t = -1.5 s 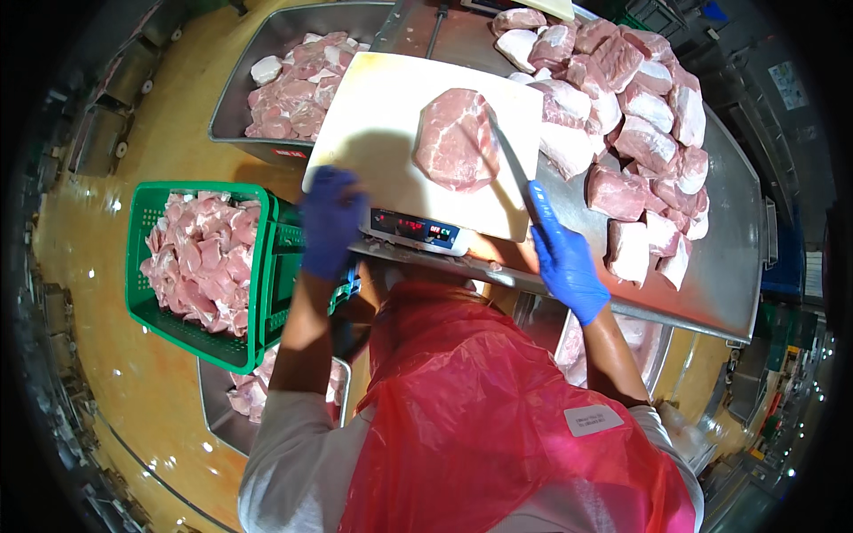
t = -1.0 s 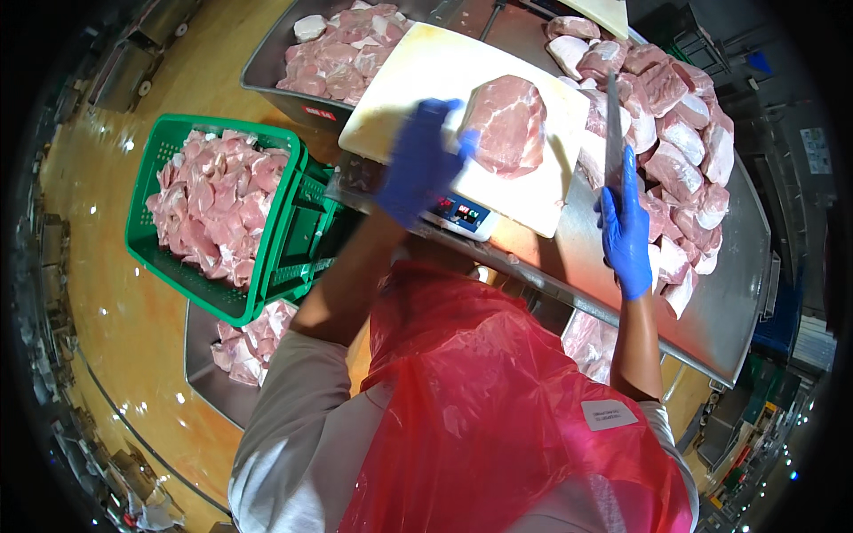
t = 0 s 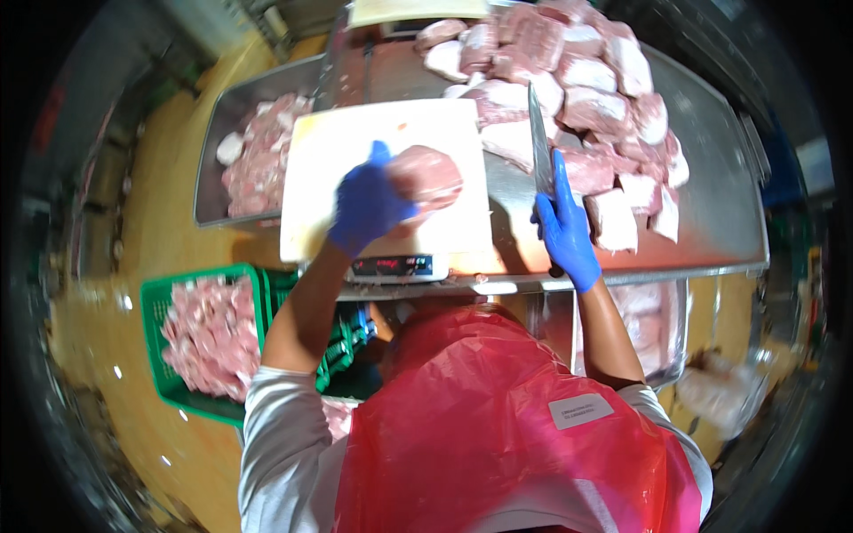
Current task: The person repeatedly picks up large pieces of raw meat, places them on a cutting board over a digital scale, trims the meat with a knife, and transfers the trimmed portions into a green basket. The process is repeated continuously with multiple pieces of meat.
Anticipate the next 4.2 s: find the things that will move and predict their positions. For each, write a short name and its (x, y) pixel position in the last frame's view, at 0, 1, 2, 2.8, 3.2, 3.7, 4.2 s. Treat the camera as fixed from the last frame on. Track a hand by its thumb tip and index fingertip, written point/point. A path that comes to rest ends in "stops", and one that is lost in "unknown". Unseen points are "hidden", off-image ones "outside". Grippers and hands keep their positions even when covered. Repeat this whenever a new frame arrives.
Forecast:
butcher knife: (544, 173) (636, 314) (581, 183) (342, 184) (458, 236) (400, 225) (468, 174)
blocky piece of raw pork: (586, 172) (577, 165) (362, 175) stops
left hand: (414, 198)/(386, 157) (571, 177)/(561, 159) (380, 196)/(371, 165) (360, 222)/(350, 214) (342, 227)/(332, 230) (340, 233)/(333, 245) (373, 187)/(339, 173)
right hand: (544, 201)/(562, 157) (626, 325)/(648, 313) (575, 198)/(588, 163) (390, 226)/(345, 182) (519, 252)/(454, 230) (458, 239)/(407, 219) (487, 208)/(477, 159)

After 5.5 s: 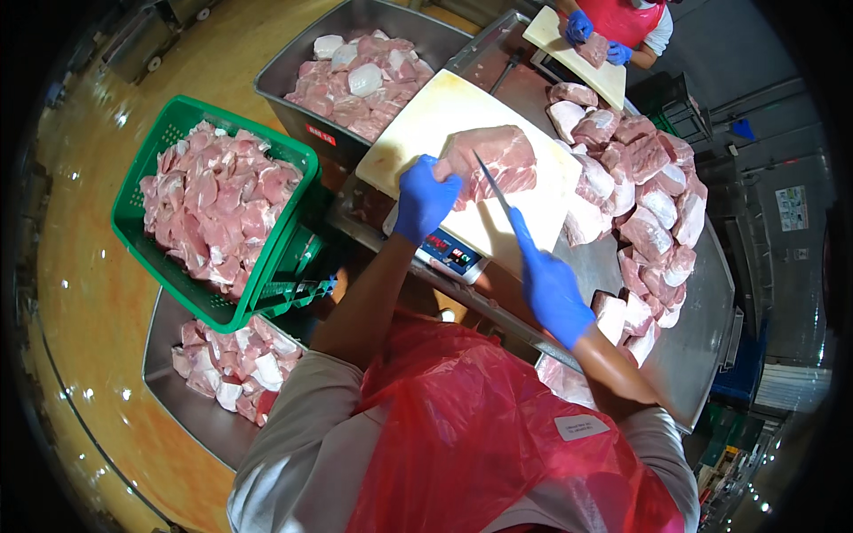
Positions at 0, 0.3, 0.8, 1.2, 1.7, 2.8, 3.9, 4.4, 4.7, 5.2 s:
butcher knife: (508, 211) (455, 151) (496, 240) (474, 210) (570, 240) (456, 171) (517, 269) (580, 249) (559, 276) (471, 153)
thick pork slice: (448, 169) (437, 172) (442, 192) (427, 177) (243, 186) (243, 186) hidden hidden hidden hidden
left hand: (450, 175)/(440, 170) (444, 178)/(435, 174) (438, 194)/(425, 191) (409, 167)/(402, 164) (410, 141)/(397, 115) (442, 180)/(433, 181) (281, 175)/(271, 172) (492, 203)/(507, 184) (428, 176)/(436, 156) (455, 180)/(446, 180)
right hand: (527, 270)/(514, 213) (463, 197)/(459, 142) (524, 299)/(507, 243) (497, 265)/(484, 213) (562, 270)/(580, 230) (471, 225)/(464, 168) (537, 320)/(529, 270) (568, 282)/(593, 244) (550, 304)/(571, 267) (480, 204)/(484, 148)

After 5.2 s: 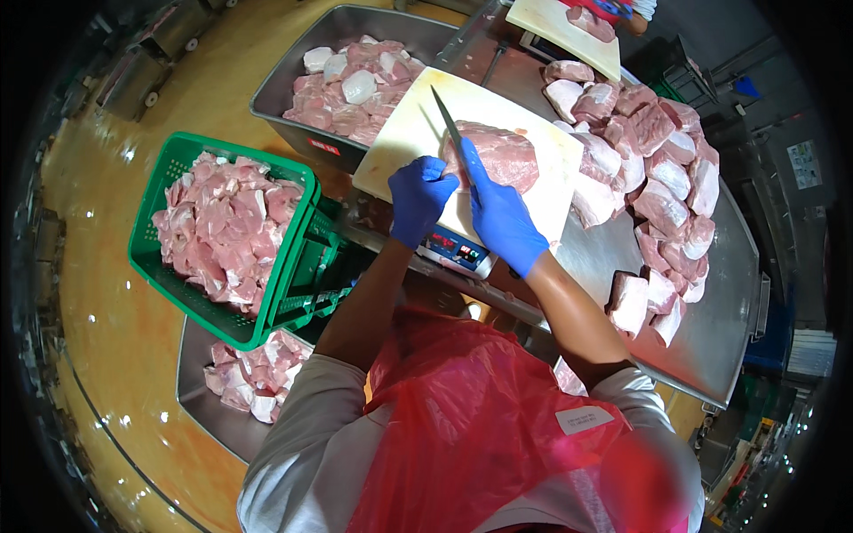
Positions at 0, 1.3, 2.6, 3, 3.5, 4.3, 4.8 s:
butcher knife: (461, 149) (562, 253) (505, 231) (459, 196) (465, 170) (538, 246) (504, 226)
thin pork slice: (450, 167) (257, 198) hidden hidden hidden hidden hidden
small pork trimming: hidden hidden (468, 187) (426, 173) hidden hidden hidden
left hand: (451, 178)/(442, 179) (266, 190)/(263, 187) (461, 191)/(460, 183) (434, 180)/(428, 171) (425, 181)/(424, 174) (465, 190)/(451, 188) (457, 200)/(446, 202)
right hand: (477, 199)/(473, 142) (573, 296)/(571, 251) (509, 243)/(499, 200) (495, 228)/(465, 191) (496, 222)/(473, 167) (571, 284)/(548, 233) (537, 271)/(510, 221)

